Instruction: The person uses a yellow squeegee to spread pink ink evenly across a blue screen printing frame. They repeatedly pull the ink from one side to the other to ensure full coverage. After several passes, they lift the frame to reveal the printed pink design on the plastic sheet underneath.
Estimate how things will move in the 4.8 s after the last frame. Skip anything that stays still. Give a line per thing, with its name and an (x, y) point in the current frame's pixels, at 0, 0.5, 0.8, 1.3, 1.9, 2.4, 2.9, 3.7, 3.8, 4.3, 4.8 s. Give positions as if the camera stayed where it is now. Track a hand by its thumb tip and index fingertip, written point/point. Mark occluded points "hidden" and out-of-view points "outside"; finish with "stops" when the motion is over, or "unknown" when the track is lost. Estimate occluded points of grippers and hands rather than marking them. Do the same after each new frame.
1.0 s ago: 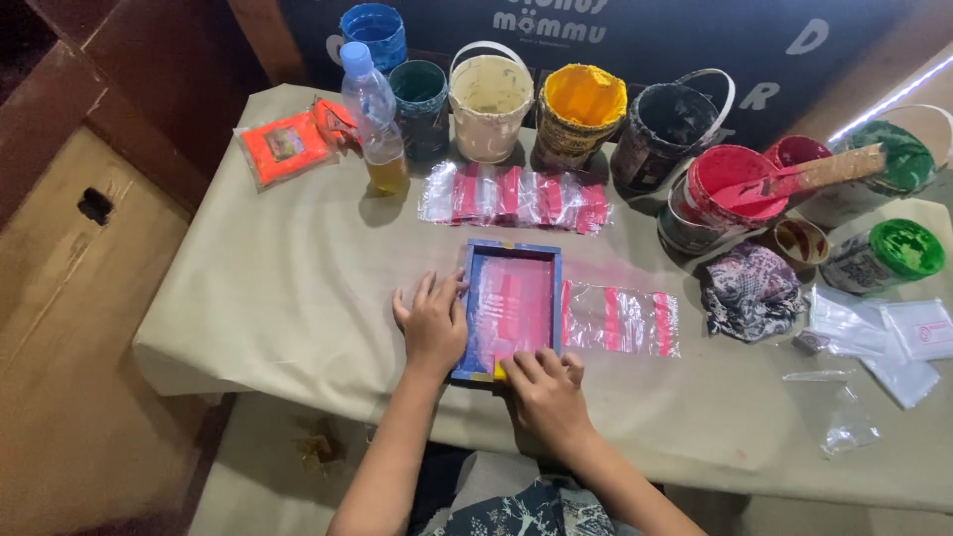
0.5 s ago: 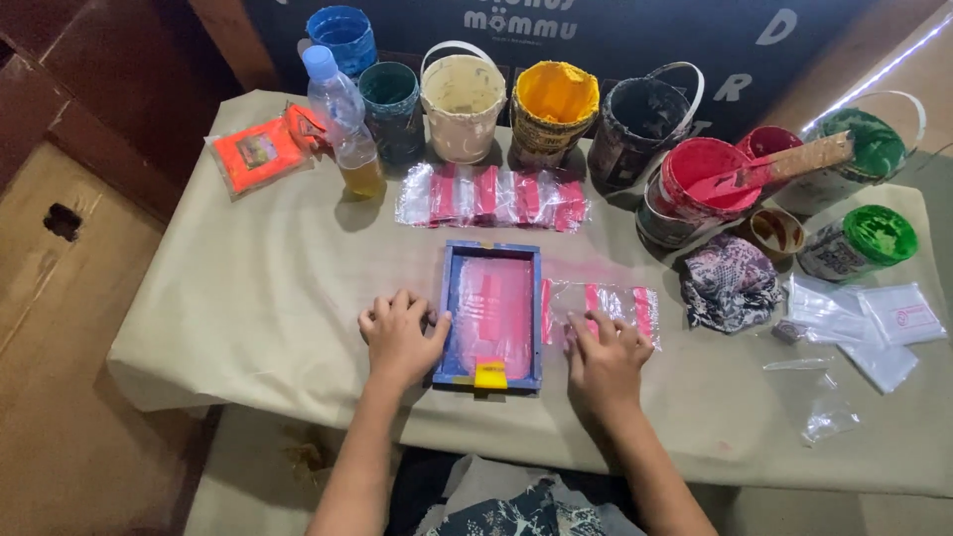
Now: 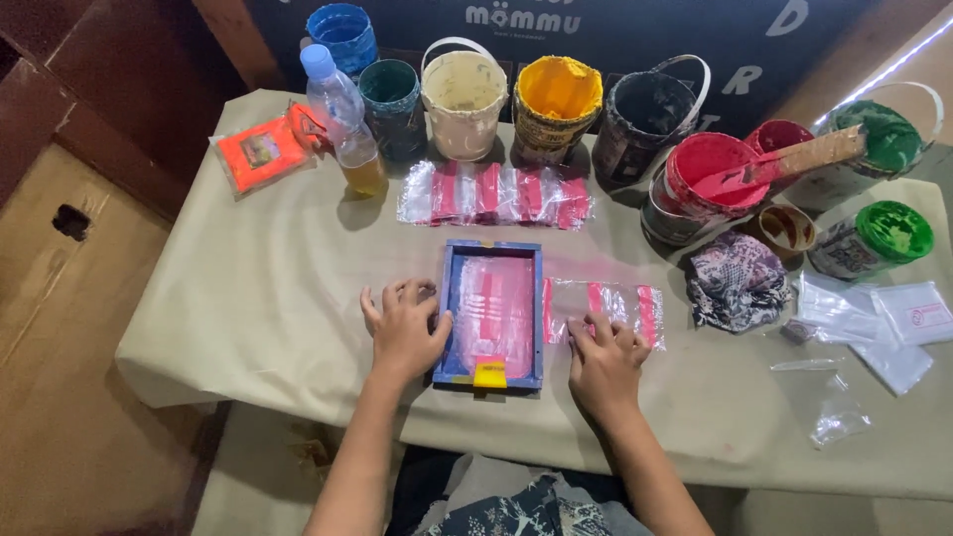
blue screen printing frame: (490, 316) (491, 312) (493, 310) (494, 309) (492, 312) (490, 308) (483, 312) (341, 282) (327, 280) (331, 277) (309, 271)
clear plastic sheet with pink stripes: (566, 311) (566, 311) (566, 311) (566, 311) (566, 311) (566, 311) (566, 311) (566, 311) (566, 311) (566, 311) (542, 311)
left hand: (449, 313)/(439, 320) (447, 312)/(438, 322) (449, 312)/(441, 322) (449, 313)/(442, 325) (448, 313)/(444, 323) (444, 311)/(437, 324) (435, 315)/(432, 325) (281, 286)/(276, 297) (269, 281)/(265, 293) (277, 271)/(273, 284) (329, 270)/(322, 262)
right hand: (577, 342)/(571, 329) (576, 341)/(572, 328) (579, 342)/(573, 330) (577, 341)/(572, 328) (576, 341)/(571, 328) (576, 342)/(571, 329) (582, 335)/(577, 315) (400, 342)/(384, 314) (384, 340)/(370, 313) (382, 338)/(368, 310) (580, 289)/(569, 279)

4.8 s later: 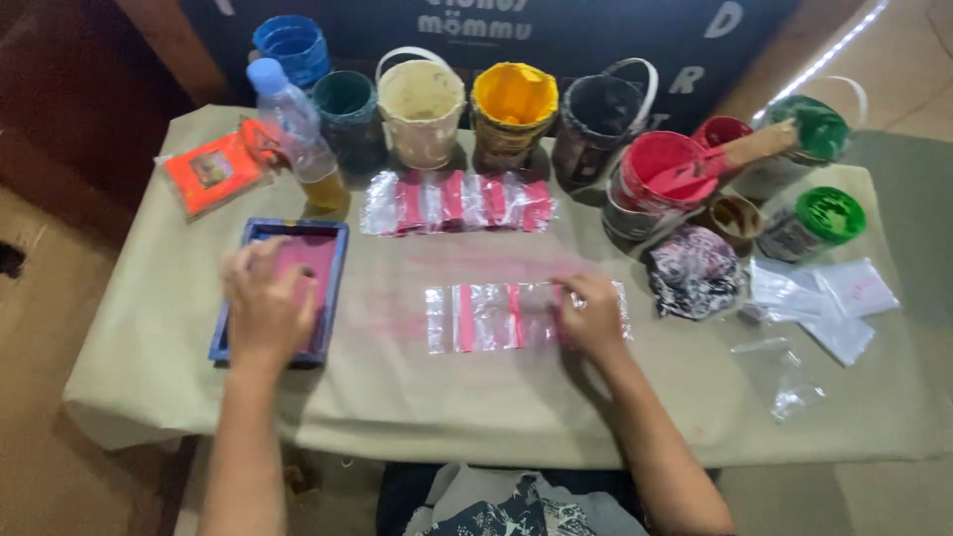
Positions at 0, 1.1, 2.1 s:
clear plastic sheet with pink stripes: (524, 316) (527, 310) (490, 206)
left hand: (308, 285)/(300, 278) (438, 284)/(439, 281) (391, 177)/(398, 170)
right hand: (559, 291)/(548, 282) (629, 284)/(626, 281) (577, 175)/(581, 169)

